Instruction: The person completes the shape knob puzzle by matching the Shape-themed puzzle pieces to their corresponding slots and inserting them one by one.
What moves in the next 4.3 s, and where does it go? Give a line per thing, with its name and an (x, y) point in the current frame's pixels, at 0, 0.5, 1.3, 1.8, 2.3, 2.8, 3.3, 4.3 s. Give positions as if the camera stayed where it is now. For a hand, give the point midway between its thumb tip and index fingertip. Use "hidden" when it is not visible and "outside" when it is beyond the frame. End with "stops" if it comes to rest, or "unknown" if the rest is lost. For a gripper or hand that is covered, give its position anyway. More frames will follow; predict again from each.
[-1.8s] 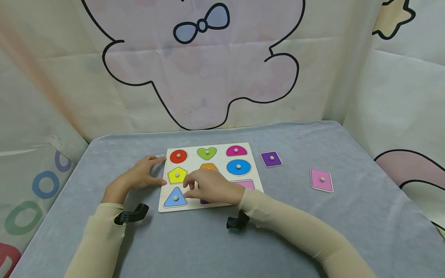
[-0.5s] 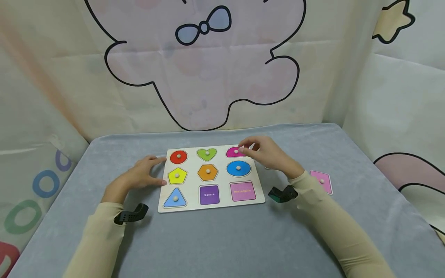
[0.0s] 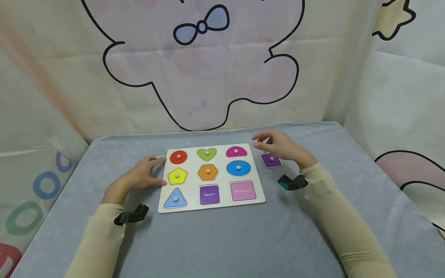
purple square puzzle piece: (271, 161) (271, 161) (266, 151) (251, 156) (244, 162) (238, 166) (231, 170) (218, 187)
right hand: (257, 144) (272, 155) (269, 152) (255, 157) (248, 163) (242, 167) (235, 172) (221, 188)

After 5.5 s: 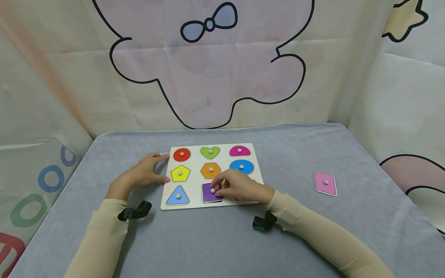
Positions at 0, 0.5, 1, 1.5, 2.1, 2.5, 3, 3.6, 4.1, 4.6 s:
right hand: (215, 194) (215, 194) (219, 186) (226, 172) (240, 163) (254, 164) (269, 165) (287, 169) (308, 173) (327, 179)

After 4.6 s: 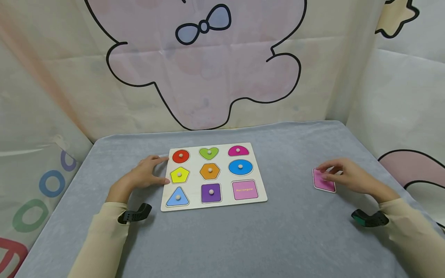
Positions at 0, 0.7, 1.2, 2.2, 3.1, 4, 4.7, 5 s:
pink rectangle puzzle piece: (324, 181) (325, 181) (315, 176) (276, 167) (257, 166) (248, 180) (247, 189) (246, 189)
right hand: (325, 176) (331, 181) (320, 176) (281, 168) (260, 167) (251, 182) (250, 192) (249, 193)

